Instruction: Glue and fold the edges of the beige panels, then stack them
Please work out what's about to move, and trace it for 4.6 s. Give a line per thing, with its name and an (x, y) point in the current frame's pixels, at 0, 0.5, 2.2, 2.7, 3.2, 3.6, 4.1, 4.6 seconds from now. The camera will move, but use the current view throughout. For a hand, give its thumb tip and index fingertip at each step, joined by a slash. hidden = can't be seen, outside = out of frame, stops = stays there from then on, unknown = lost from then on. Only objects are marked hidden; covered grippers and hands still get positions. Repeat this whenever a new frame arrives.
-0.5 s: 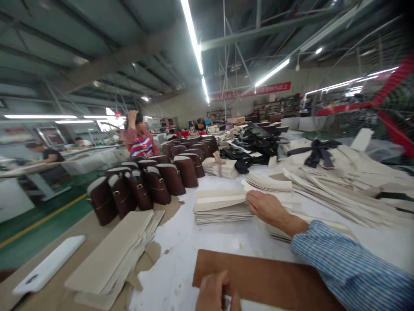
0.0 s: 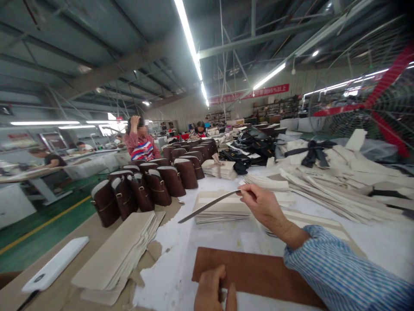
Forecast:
beige panel with white strip: (211, 204) (260, 285) hidden hidden hidden (264, 282) (268, 287) (272, 287)
glue bottle with green nozzle: hidden outside hidden hidden (379, 259) (383, 268) (370, 276) (310, 262)
left hand: (224, 281)/(224, 267) outside unknown
right hand: (243, 192)/(238, 192) outside/(317, 308) unknown

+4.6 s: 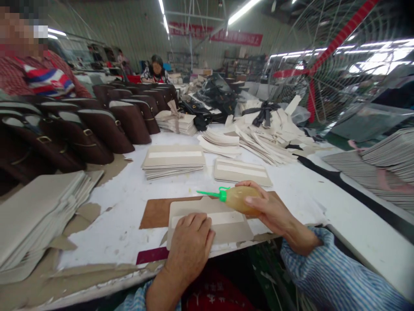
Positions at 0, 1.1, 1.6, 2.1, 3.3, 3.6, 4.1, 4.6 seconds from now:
glue bottle with green nozzle: (242, 200) (192, 192) (193, 188) (196, 188) (206, 185) (215, 184) (231, 183) (259, 186)
right hand: (241, 197)/(238, 188) (188, 198)/(189, 189) (188, 194)/(189, 185) (192, 192)/(193, 185) (202, 190)/(203, 184) (212, 189)/(214, 184) (227, 188)/(230, 183) (255, 187)/(257, 184)

